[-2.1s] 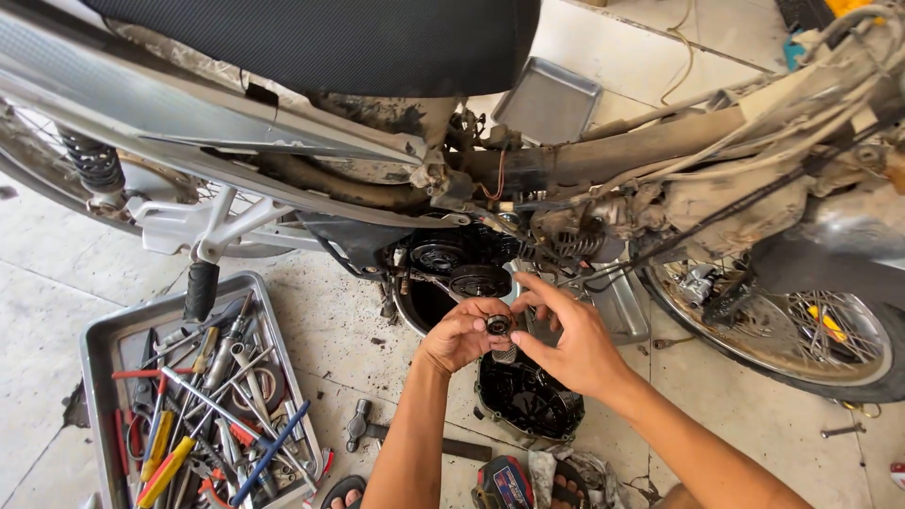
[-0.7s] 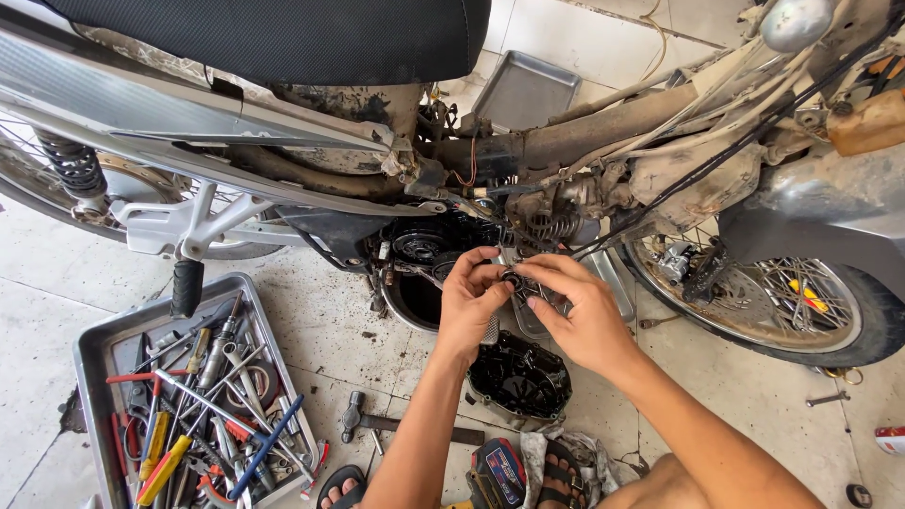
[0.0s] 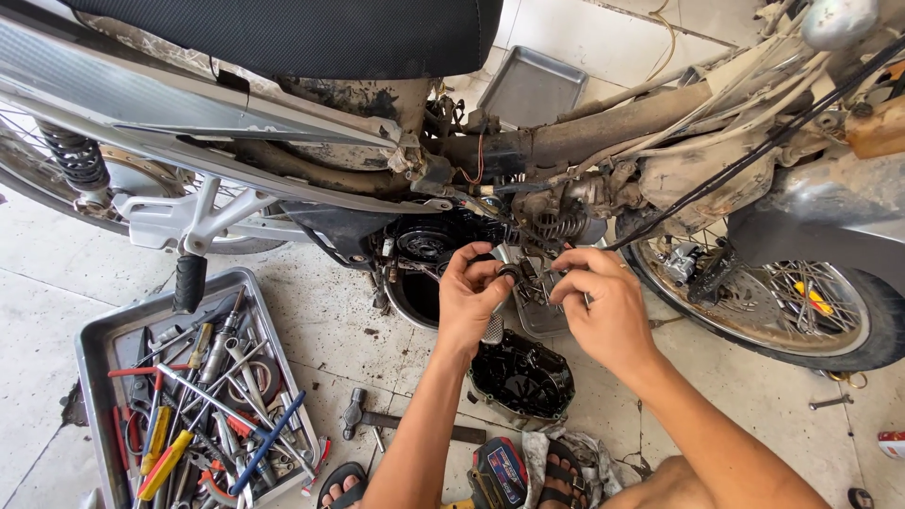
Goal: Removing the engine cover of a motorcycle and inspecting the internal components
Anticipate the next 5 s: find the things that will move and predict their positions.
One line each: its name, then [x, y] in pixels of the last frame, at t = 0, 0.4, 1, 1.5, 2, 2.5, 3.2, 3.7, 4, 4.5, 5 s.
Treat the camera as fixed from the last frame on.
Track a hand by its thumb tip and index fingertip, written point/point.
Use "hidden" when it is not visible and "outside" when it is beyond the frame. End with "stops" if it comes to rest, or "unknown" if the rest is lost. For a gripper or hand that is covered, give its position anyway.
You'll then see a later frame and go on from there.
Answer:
small round metal bearing: [506, 274] [525, 286] [525, 287] [529, 287] [529, 288] [490, 274] hidden hidden hidden hidden hidden
small metal bushing: [554, 277] [548, 275] [547, 278] [547, 278] [549, 279] [574, 322] [561, 314] hidden hidden hidden hidden
left hand: [513, 282]/[490, 249] [530, 300]/[511, 256] [529, 301]/[514, 258] [530, 302]/[516, 258] [530, 300]/[517, 256] [493, 289]/[480, 250] [430, 305]/[421, 281] [418, 289]/[420, 275] [363, 313]/[375, 309] [434, 338]/[439, 332] [423, 313]/[427, 308]
right hand: [571, 292]/[550, 303] [542, 280]/[540, 257] [539, 283]/[534, 264] [540, 284]/[533, 263] [541, 286]/[533, 265] [578, 321]/[580, 299] [553, 319]/[570, 313] [618, 392]/[605, 358] [609, 470]/[585, 425] [567, 420]/[547, 372] [561, 407]/[543, 362]

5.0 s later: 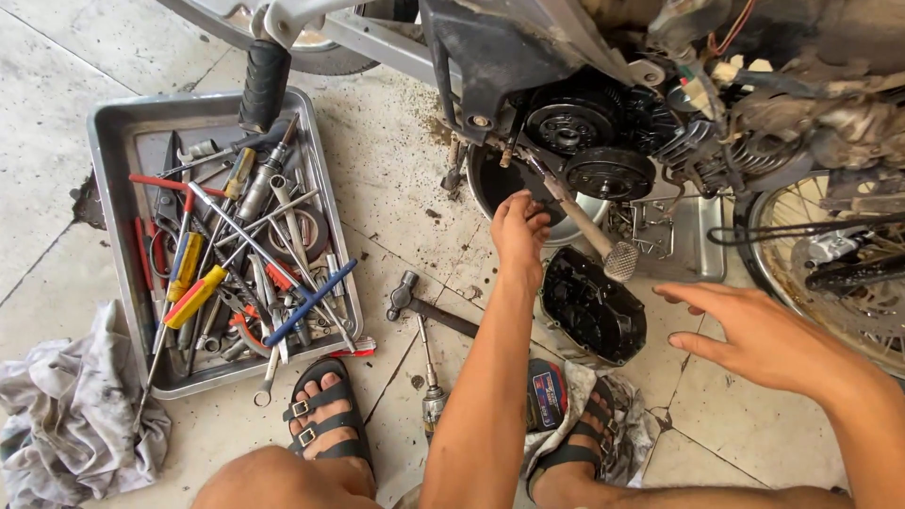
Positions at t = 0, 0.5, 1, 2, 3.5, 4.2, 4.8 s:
left hand: [521, 197]/[527, 192] [553, 187]/[550, 176] [561, 192]/[555, 176] [570, 202]/[572, 168] [566, 206]/[559, 169] [567, 218]/[557, 181] [566, 215]/[561, 179]
right hand: [681, 345]/[667, 292] [671, 289]/[666, 237] [667, 290]/[662, 240] [643, 240]/[653, 163] [642, 235]/[650, 170] [645, 225]/[664, 157] [672, 224]/[685, 160]

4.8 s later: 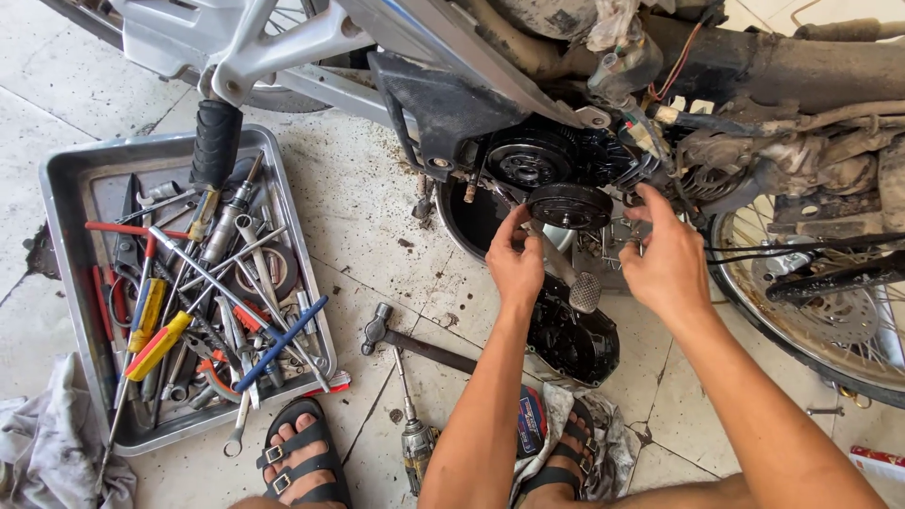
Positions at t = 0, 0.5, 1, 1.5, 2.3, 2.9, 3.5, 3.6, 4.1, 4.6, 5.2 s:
black round clutch drum: [568, 206] [575, 208] [575, 209] [578, 212] [579, 214] [580, 212] [578, 212] [579, 213] [572, 210] [551, 188] [555, 180]
left hand: [533, 243]/[526, 207] [543, 245]/[531, 205] [545, 250]/[528, 211] [542, 246]/[526, 209] [541, 249]/[530, 216] [541, 247]/[531, 215] [540, 246]/[529, 215] [540, 245]/[529, 216] [534, 244]/[525, 215] [516, 230]/[505, 186] [521, 237]/[514, 193]
right hand: [634, 253]/[643, 190] [623, 262]/[644, 192] [615, 265]/[639, 192] [609, 261]/[637, 188] [612, 260]/[633, 192] [614, 262]/[634, 192] [613, 256]/[632, 180] [619, 255]/[638, 182] [624, 254]/[649, 185] [589, 260]/[621, 187] [589, 263]/[636, 199]

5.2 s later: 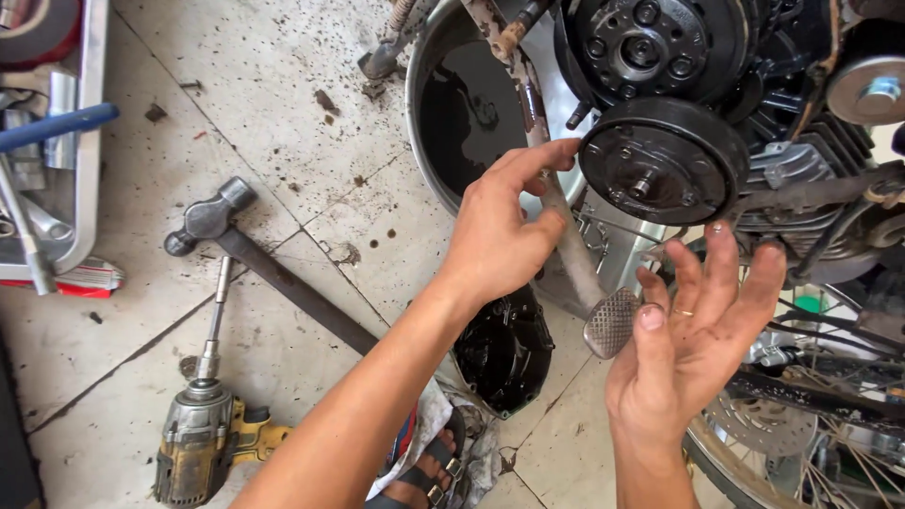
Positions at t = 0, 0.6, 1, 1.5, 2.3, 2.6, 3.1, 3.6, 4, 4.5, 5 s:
left hand: [546, 221]/[574, 148] [545, 226]/[570, 141] [545, 225]/[572, 142] [547, 227]/[568, 134] [546, 206]/[592, 98] [558, 220]/[588, 123] [543, 233]/[565, 142] [544, 235]/[560, 151] [536, 236]/[560, 152] [538, 231]/[562, 140] [524, 231]/[530, 142]
right hand: [646, 311]/[768, 251] [624, 319]/[781, 250] [636, 316]/[770, 251] [626, 302]/[773, 244] [687, 316]/[710, 238] [686, 313]/[742, 249] [675, 311]/[774, 231] [642, 282]/[777, 228] [646, 289]/[765, 233] [660, 303]/[746, 241] [620, 256]/[827, 197]

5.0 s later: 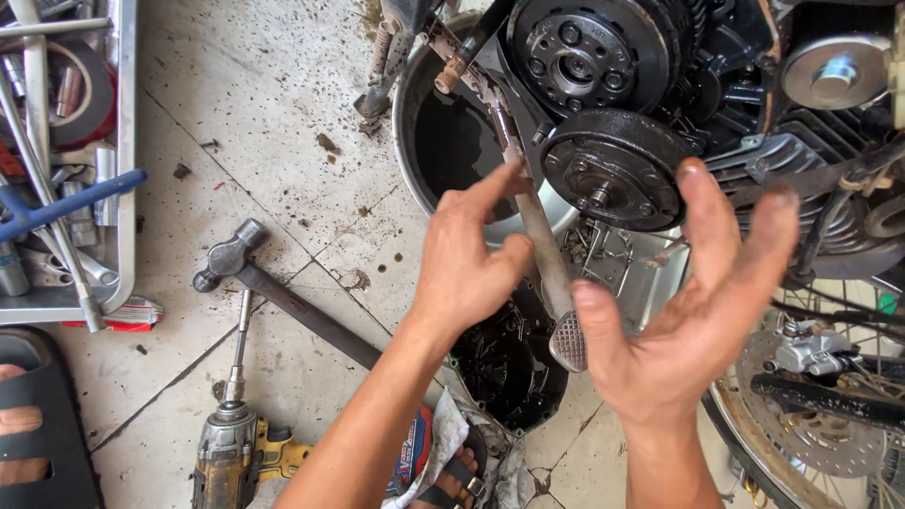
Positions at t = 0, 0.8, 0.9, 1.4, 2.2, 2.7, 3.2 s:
black round clutch drum: [619, 170] [618, 183] [619, 184] [633, 188] [720, 158] stops
left hand: [510, 247]/[512, 160] [557, 224]/[546, 136] [554, 218]/[546, 134] [532, 214]/[514, 150] [408, 236]/[476, 217] unknown
right hand: [589, 271]/[781, 203] [674, 298]/[804, 244] [668, 303]/[777, 248] [675, 324]/[779, 270] [661, 428]/[716, 378] unknown

